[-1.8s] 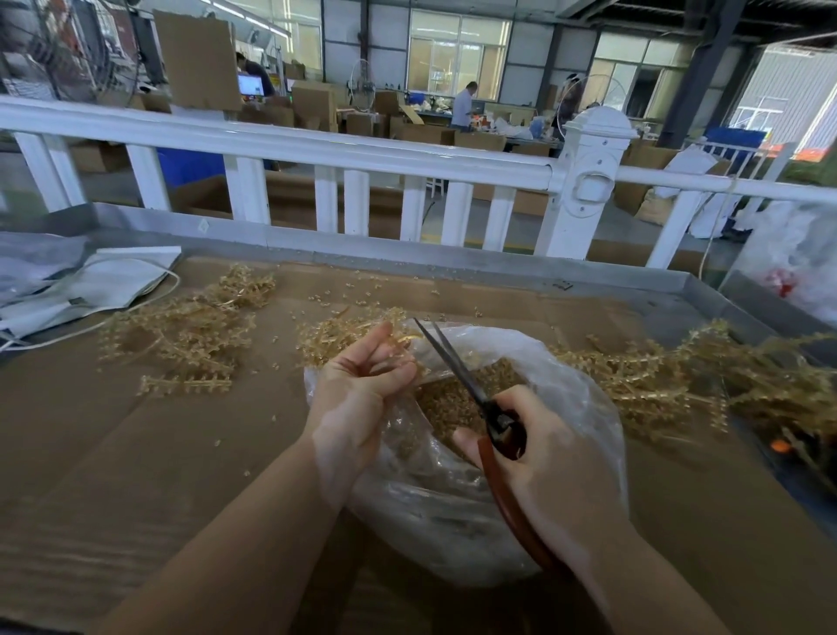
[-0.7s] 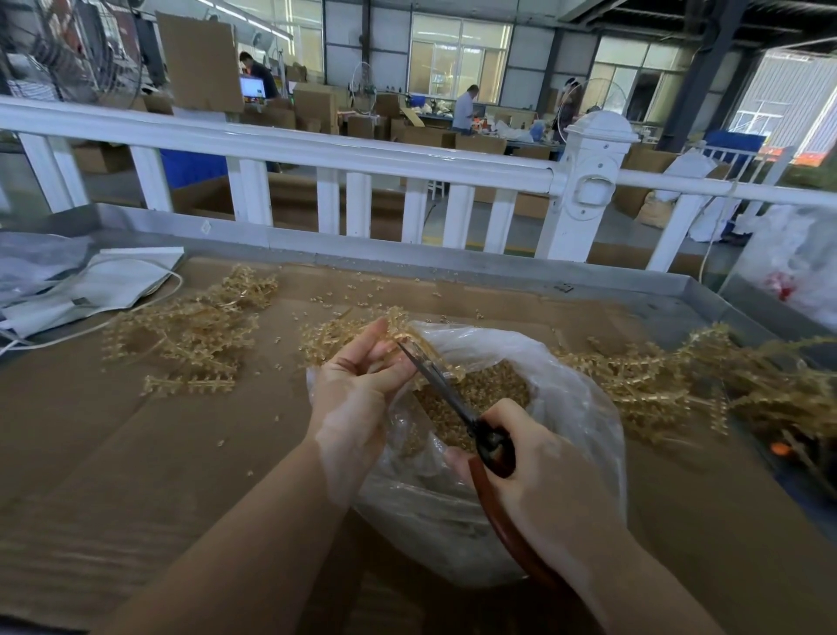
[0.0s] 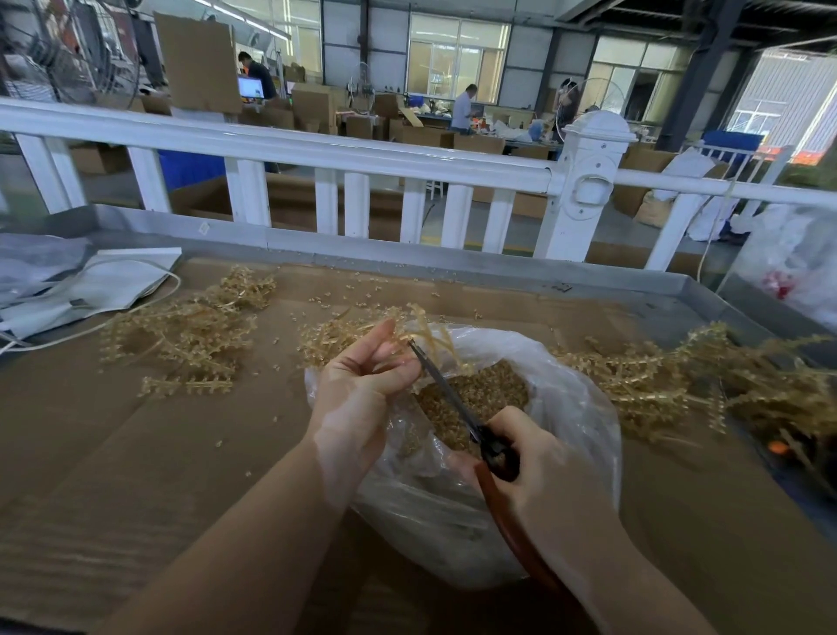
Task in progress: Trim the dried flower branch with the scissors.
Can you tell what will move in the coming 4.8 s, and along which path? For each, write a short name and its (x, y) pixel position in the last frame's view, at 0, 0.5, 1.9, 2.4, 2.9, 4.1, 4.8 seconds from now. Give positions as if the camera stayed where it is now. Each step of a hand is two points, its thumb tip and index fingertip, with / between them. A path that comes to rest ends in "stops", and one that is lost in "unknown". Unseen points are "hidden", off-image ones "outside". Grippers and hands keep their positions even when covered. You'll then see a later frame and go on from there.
golden dried flower branch: (418, 340) (425, 338) (426, 345) (429, 348) (428, 358) (433, 361) (420, 363)
left hand: (421, 374)/(400, 317) (428, 390)/(413, 320) (425, 389)/(410, 328) (424, 394)/(414, 327) (421, 399)/(414, 334) (426, 394)/(414, 332) (429, 403)/(413, 338)
right hand: (439, 452)/(486, 461) (447, 460)/(484, 453) (472, 470)/(497, 453) (460, 459)/(497, 456) (456, 464)/(487, 448) (467, 464)/(497, 441) (461, 471)/(500, 453)

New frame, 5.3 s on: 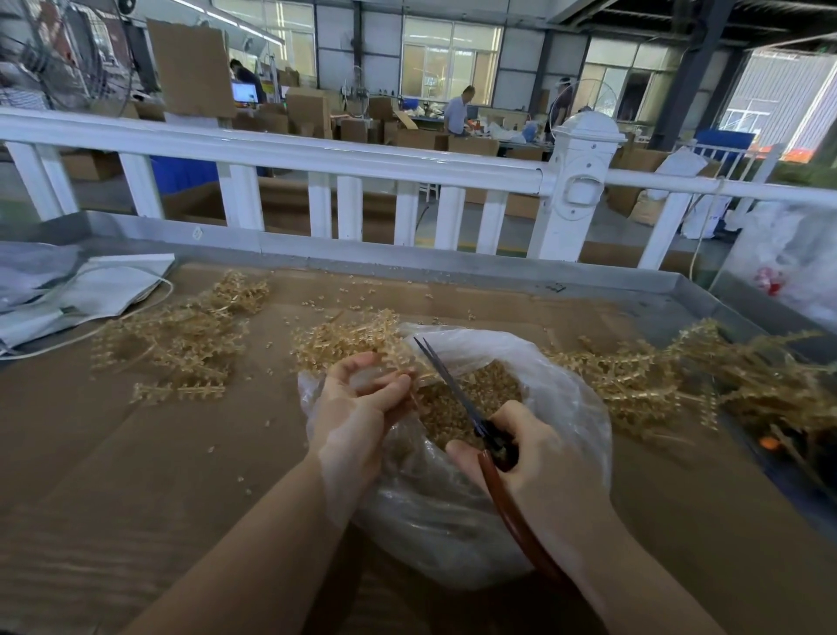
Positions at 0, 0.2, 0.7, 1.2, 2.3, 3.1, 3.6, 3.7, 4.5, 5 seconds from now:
red-handled scissors: (490, 435) (483, 438) (478, 436) (470, 433) (470, 434) (479, 443) (469, 439) stops
left hand: (408, 384)/(386, 354) (412, 386)/(406, 359) (414, 381)/(411, 371) (411, 386)/(409, 371) (422, 382)/(422, 375) (403, 370)/(399, 362) (409, 376)/(409, 364) stops
right hand: (445, 439)/(491, 451) (437, 440)/(483, 453) (429, 444)/(475, 449) (424, 445)/(467, 437) (420, 436)/(462, 437) (432, 448)/(475, 442) (423, 440)/(462, 430) (423, 439)/(462, 431) (419, 438)/(462, 429) (411, 449)/(458, 429)

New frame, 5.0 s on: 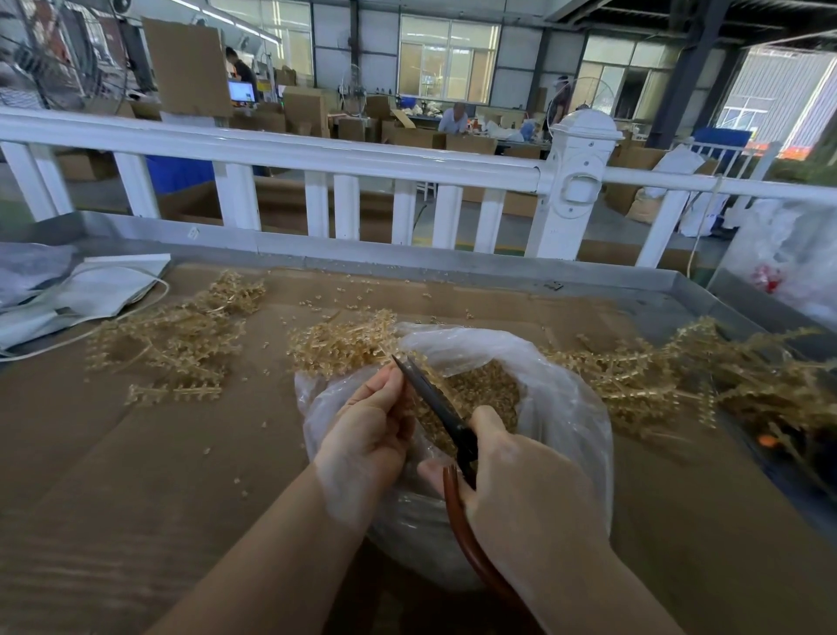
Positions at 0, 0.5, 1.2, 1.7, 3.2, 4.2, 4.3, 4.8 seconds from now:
red-handled scissors: (464, 440) (462, 440) (463, 434) (465, 434) (458, 415) (456, 410) (455, 410) (452, 404)
left hand: (405, 378)/(403, 364) (403, 379)/(406, 367) (409, 380)/(410, 373) (407, 368)/(409, 365) (414, 368)/(412, 370) (419, 374)/(418, 377) (418, 374)/(418, 376) (424, 375)/(426, 380)
right hand: (410, 449)/(458, 429) (413, 440)/(458, 436) (418, 431)/(456, 429) (421, 432)/(453, 426) (418, 420)/(456, 421) (418, 405)/(451, 413) (416, 407)/(448, 409) (412, 398)/(444, 406)

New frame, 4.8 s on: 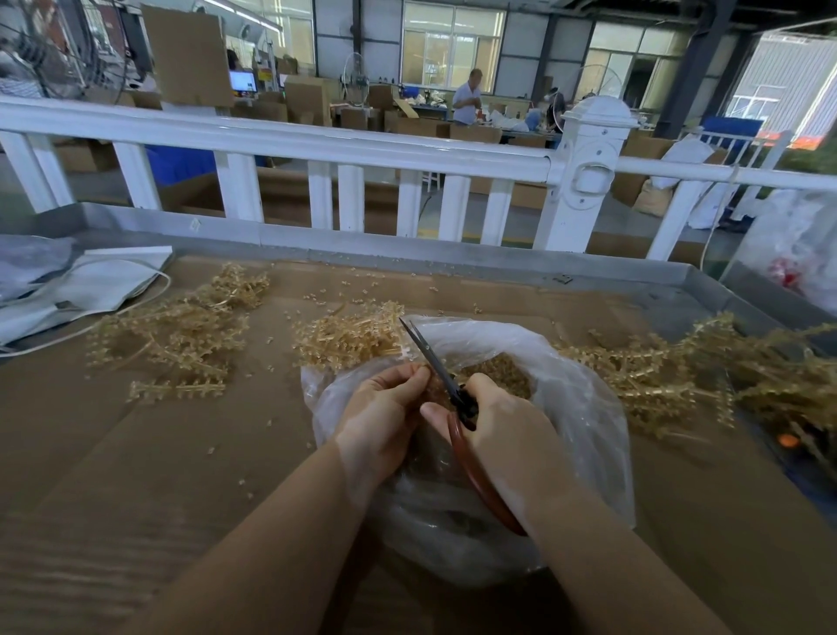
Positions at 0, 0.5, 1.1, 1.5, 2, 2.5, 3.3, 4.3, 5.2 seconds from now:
red-handled scissors: (463, 403) (470, 384) (511, 305) (495, 351) (485, 379) (482, 395) (481, 395) (488, 394) (489, 402)
golden dried flower branch: (433, 388) (440, 379) (451, 326) (451, 361) (427, 363) (421, 366) (409, 377) (402, 367) (406, 365)
left hand: (433, 373)/(435, 378) (437, 370)/(437, 369) (436, 327)/(409, 325) (455, 361)/(456, 365) (441, 384)/(428, 369) (441, 378)/(413, 377) (442, 395)/(421, 375) (427, 380)/(426, 374) (435, 391)/(411, 375)
right hand: (421, 397)/(454, 405) (425, 400)/(455, 376) (475, 328)/(484, 300) (470, 380)/(472, 349) (467, 385)/(475, 365) (459, 410)/(475, 387) (464, 409)/(477, 385) (456, 407)/(478, 384) (455, 415)/(476, 392)

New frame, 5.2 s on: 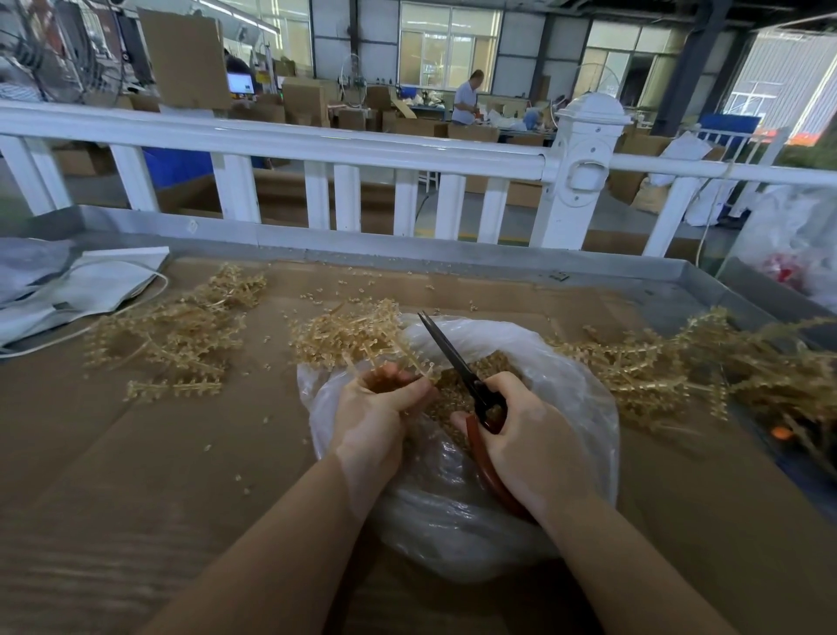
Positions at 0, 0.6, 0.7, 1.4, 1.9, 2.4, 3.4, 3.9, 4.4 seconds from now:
red-handled scissors: (484, 397) (477, 401) (475, 405) (471, 413) stops
left hand: (430, 387)/(407, 371) (419, 385)/(397, 365) (420, 385)/(398, 365) (415, 384)/(390, 369) (421, 388)/(398, 373) (423, 387)/(402, 371) (428, 385)/(404, 378) (426, 372)/(412, 368) (415, 364)/(410, 362)
right hand: (451, 410)/(471, 387) (443, 416)/(461, 397) (440, 420)/(460, 406) (436, 425)/(464, 414) (439, 417)/(471, 420) (436, 421)/(474, 433) (435, 415)/(475, 425) (434, 418)/(471, 428) (433, 425)/(471, 430)

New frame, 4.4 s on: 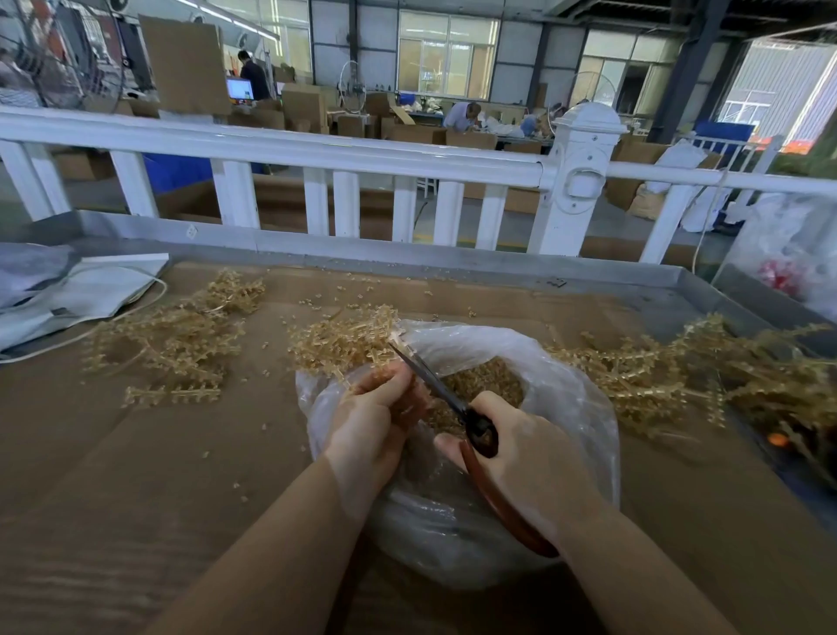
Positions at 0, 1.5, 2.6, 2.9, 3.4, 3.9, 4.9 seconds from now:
red-handled scissors: (475, 424) (467, 412) (496, 363) (513, 357) (495, 401) (476, 422) (476, 423)
golden dried flower branch: (390, 357) (394, 367) (436, 370) (445, 368) (400, 357) (383, 340) (394, 340)
left hand: (414, 371)/(409, 369) (431, 394)/(425, 389) (436, 398)/(436, 381) (443, 402)/(443, 388) (414, 376)/(403, 370) (395, 366)/(377, 362) (407, 374)/(394, 360)
right hand: (432, 432)/(470, 437) (424, 411)/(459, 426) (472, 383)/(478, 357) (488, 368)/(494, 350) (450, 410)/(471, 408) (439, 439)/(458, 421) (432, 433)/(471, 441)

